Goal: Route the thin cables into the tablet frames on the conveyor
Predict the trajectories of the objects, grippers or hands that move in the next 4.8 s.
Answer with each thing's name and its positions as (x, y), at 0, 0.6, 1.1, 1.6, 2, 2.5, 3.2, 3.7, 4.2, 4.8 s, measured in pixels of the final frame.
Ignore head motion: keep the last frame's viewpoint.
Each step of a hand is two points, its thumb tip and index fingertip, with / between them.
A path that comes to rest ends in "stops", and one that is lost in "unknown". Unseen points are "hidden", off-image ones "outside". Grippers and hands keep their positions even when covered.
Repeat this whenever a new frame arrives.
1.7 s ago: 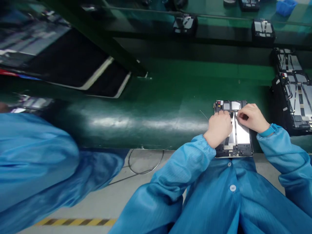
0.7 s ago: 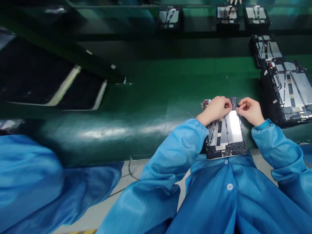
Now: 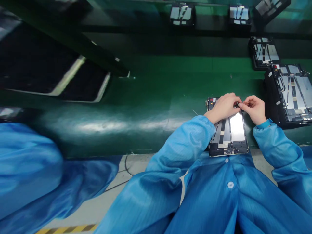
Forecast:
right hand: (237, 104)/(245, 102) (233, 110)/(236, 107) (236, 109)/(237, 109) (240, 108)/(241, 110) (241, 109)/(242, 111) (238, 102)/(239, 101) (236, 106)/(237, 101) stops

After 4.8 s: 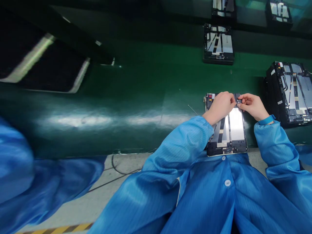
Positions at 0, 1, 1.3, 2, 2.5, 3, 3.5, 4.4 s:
left hand: (233, 102)/(233, 105) (193, 118)/(201, 113) (198, 121)/(200, 123) (210, 135)/(206, 118) (209, 126)/(205, 114) (209, 125)/(204, 116) (207, 118)/(202, 112) (212, 106)/(202, 104)
right hand: (236, 106)/(238, 100) (240, 97)/(241, 93) (204, 130)/(204, 129) (211, 117)/(209, 121) (211, 116)/(209, 120) (211, 116)/(209, 119) (210, 110)/(208, 111) (214, 103)/(209, 101)

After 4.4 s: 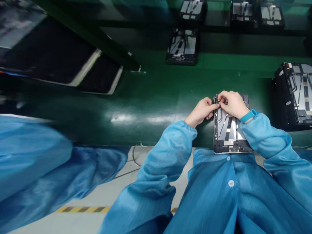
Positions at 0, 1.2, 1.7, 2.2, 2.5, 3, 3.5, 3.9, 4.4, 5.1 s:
open tablet frame with silver panel: (233, 124) (139, 99) (101, 98) (38, 95) stops
open tablet frame with silver panel: (183, 46) (183, 46) (207, 78) (219, 94) (225, 101) (228, 121) stops
left hand: (220, 107)/(211, 104) (144, 72)/(143, 67) unknown
right hand: (222, 103)/(218, 101) (223, 102)/(223, 103) (216, 105)/(217, 103) (224, 97)/(224, 96) (247, 86)/(246, 84) (235, 90)/(233, 91) (224, 91)/(225, 93) (230, 103)/(229, 105) (227, 113)/(225, 113) (229, 114)/(226, 115)

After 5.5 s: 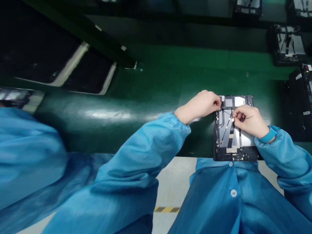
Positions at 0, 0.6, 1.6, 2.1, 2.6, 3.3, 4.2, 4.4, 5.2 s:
left hand: (217, 107)/(218, 111) (219, 105)/(220, 109) (243, 110)/(243, 111) (244, 107)/(245, 110) (251, 107)/(251, 109) (243, 105)/(243, 108) (213, 110)/(213, 114) (214, 119)/(216, 118) (216, 123)/(214, 118)
right hand: (239, 120)/(234, 120) (247, 107)/(246, 106) (251, 110)/(257, 109) (252, 110)/(259, 109) (252, 104)/(260, 104) (246, 109)/(254, 106) (252, 101)/(258, 101) (244, 106)/(247, 104) (221, 130)/(220, 130)

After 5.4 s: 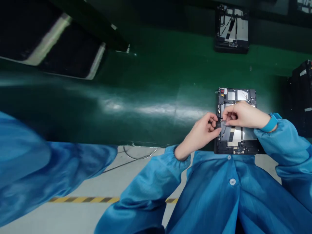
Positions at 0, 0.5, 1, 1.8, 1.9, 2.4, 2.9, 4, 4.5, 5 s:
open tablet frame with silver panel: (237, 122) (237, 122) (237, 122) (237, 122) (237, 122) (237, 122) (237, 122) (237, 124) (187, 105) (145, 89)
open tablet frame with silver panel: (233, 29) (233, 29) (233, 29) (233, 29) (233, 29) (233, 29) (233, 29) (233, 29) (233, 29) outside
left hand: (221, 129)/(217, 121) (218, 131)/(213, 126) (219, 122)/(212, 118) (216, 118)/(213, 112) (216, 117)/(213, 112) (216, 114)/(213, 111) (217, 115)/(214, 108) (217, 94)/(212, 94) (168, 31)/(158, 25) (169, 26)/(162, 26)
right hand: (228, 123)/(225, 123) (222, 116)/(220, 118) (221, 114)/(219, 115) (221, 106)/(216, 107) (221, 106)/(216, 106) (220, 106)/(216, 106) (222, 102)/(218, 103) (253, 117)/(257, 116) (203, 111)/(209, 108) (165, 118)/(168, 100)

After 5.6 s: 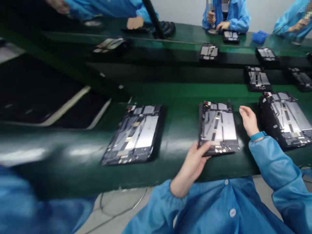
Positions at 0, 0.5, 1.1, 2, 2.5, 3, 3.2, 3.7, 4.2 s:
open tablet frame with silver panel: (219, 127) (225, 145) stops
left hand: (212, 140)/(210, 138) (210, 145)/(209, 144) (201, 141)/(202, 143) (208, 133)/(205, 131) (208, 133)/(205, 131) (208, 132)/(205, 130) (208, 132)/(205, 130) (207, 128)/(207, 130) (207, 127)/(207, 129)
right hand: (239, 110)/(238, 108) (219, 114)/(223, 116) (221, 121)/(220, 123) (220, 133)/(218, 134) (221, 133)/(219, 134) (221, 132)/(219, 134) (221, 133)/(219, 134) stops

